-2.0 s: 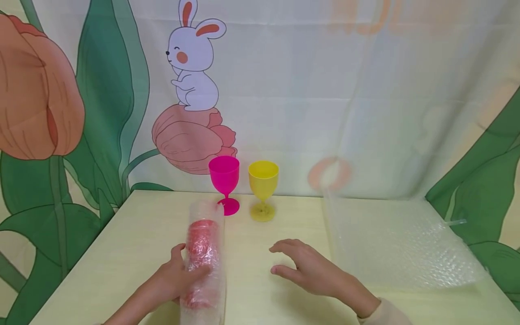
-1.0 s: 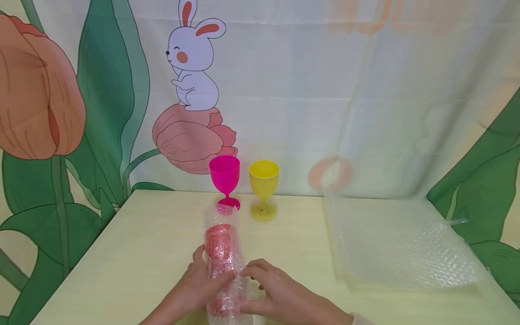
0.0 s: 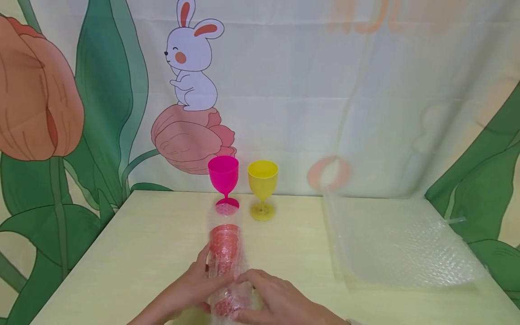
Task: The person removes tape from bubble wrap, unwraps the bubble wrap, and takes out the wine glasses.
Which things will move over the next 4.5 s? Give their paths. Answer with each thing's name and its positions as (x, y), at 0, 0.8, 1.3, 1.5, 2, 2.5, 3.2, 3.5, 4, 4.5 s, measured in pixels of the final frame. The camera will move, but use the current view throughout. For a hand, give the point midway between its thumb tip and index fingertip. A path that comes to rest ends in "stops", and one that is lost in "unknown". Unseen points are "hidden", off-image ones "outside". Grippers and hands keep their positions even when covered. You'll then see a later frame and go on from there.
red plastic wine glass: (226, 264) (229, 264) (231, 264) (231, 264) (233, 262) (237, 262) stops
clear bubble wrap sheet: (228, 265) (233, 265) (234, 265) (233, 266) (235, 266) (238, 265) (240, 266) stops
left hand: (222, 248) (224, 252) (225, 245) (225, 246) (229, 245) (234, 243) stops
right hand: (231, 282) (246, 267) (239, 267) (245, 258) (241, 256) (243, 255) (245, 255) stops

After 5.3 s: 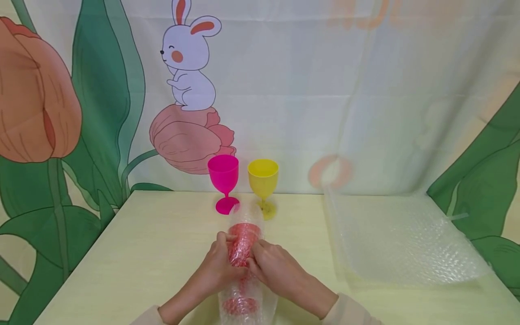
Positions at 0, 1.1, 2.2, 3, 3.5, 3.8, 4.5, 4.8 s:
left hand: (239, 243) (242, 244) (240, 240) (239, 240) (242, 235) stops
right hand: (248, 250) (250, 250) (256, 239) (259, 243) (259, 242) (258, 242) (258, 238) (257, 237)

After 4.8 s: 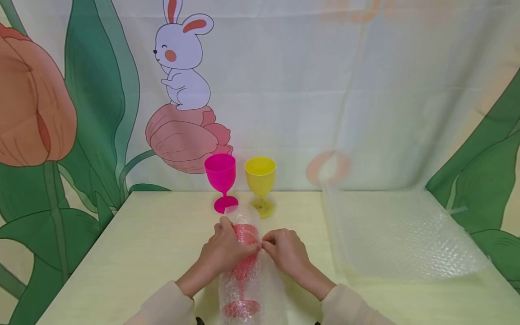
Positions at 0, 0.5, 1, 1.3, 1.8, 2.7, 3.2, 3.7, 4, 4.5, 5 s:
left hand: (242, 230) (244, 231) (244, 231) (244, 231) (244, 231) (245, 232) (241, 230) (236, 226) stops
right hand: (255, 235) (257, 237) (258, 237) (257, 235) (256, 233) (252, 228) (254, 223) (257, 222) (258, 222) (254, 229) (248, 232)

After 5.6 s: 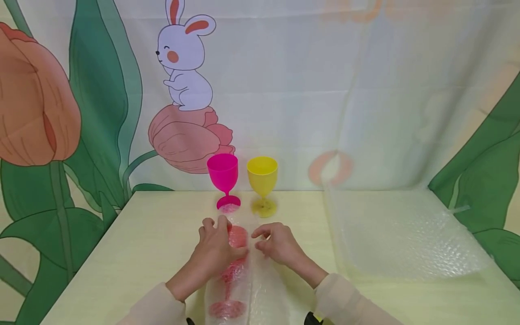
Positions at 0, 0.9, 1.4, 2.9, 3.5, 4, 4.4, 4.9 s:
red plastic wine glass: (232, 263) (221, 263) (214, 264) (205, 263) (203, 263) (204, 263) (201, 262) (198, 260)
left hand: (236, 232) (235, 236) (227, 238) (217, 241) (216, 241) (217, 242) (210, 241) (211, 244)
right hand: (250, 233) (258, 238) (260, 241) (266, 244) (269, 244) (271, 244) (273, 243) (276, 244)

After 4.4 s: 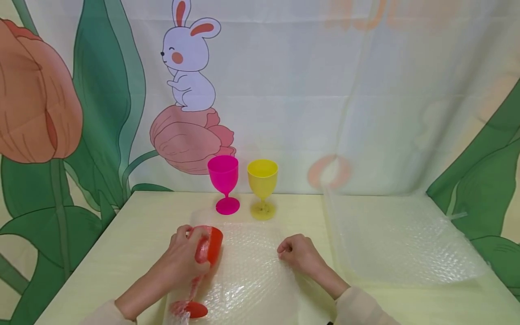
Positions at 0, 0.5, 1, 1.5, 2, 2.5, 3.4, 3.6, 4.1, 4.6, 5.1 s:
red plastic wine glass: (201, 263) (197, 261) (196, 261) (190, 260) (189, 259) (185, 259) (180, 259) (180, 258) (179, 260) (174, 260) (170, 260)
left hand: (210, 242) (210, 245) (207, 246) (200, 242) (199, 242) (191, 241) (183, 243) (183, 245) (184, 245) (182, 241) (178, 239)
right hand: (272, 245) (275, 246) (277, 248) (279, 250) (281, 251) (283, 250) (288, 251) (290, 251) (294, 250) (292, 257) (294, 260)

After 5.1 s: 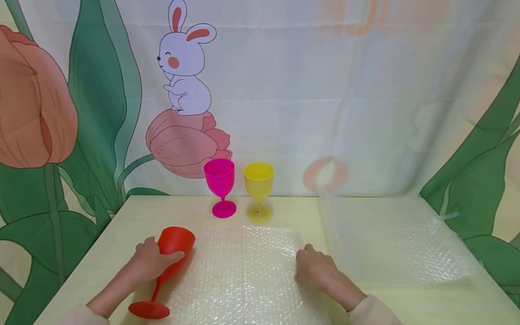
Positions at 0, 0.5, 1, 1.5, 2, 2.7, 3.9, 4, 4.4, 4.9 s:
red plastic wine glass: (167, 265) (163, 265) (160, 265) (156, 265) (153, 265) (155, 264) (153, 264) (154, 265) (156, 267) (158, 269)

